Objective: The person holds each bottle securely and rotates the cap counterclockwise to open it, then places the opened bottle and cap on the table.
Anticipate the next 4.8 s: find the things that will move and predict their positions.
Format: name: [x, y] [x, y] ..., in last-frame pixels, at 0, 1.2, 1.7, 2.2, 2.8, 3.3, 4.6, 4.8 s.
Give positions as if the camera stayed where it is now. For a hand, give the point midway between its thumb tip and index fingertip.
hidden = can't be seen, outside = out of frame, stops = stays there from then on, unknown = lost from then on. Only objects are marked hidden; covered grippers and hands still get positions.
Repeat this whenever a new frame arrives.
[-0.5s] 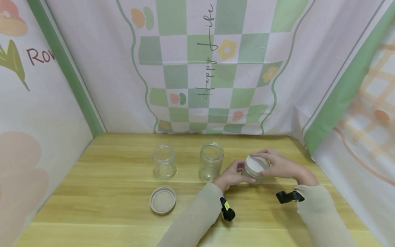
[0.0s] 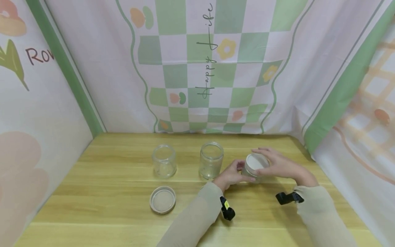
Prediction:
beige screw-on jar lid: [257, 163] [256, 162] [257, 163] [257, 163] [256, 163] [256, 162] [268, 166] [269, 171]
right hand: [262, 161] [260, 162] [262, 163] [262, 163] [258, 163] [258, 162] [271, 167] [272, 172]

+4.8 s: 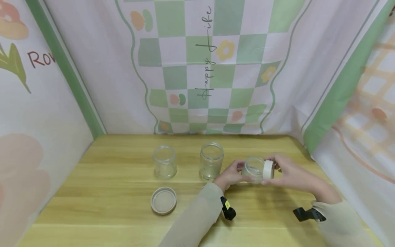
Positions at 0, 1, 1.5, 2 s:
beige screw-on jar lid: [268, 170] [263, 197] stops
right hand: [272, 172] [272, 196] stops

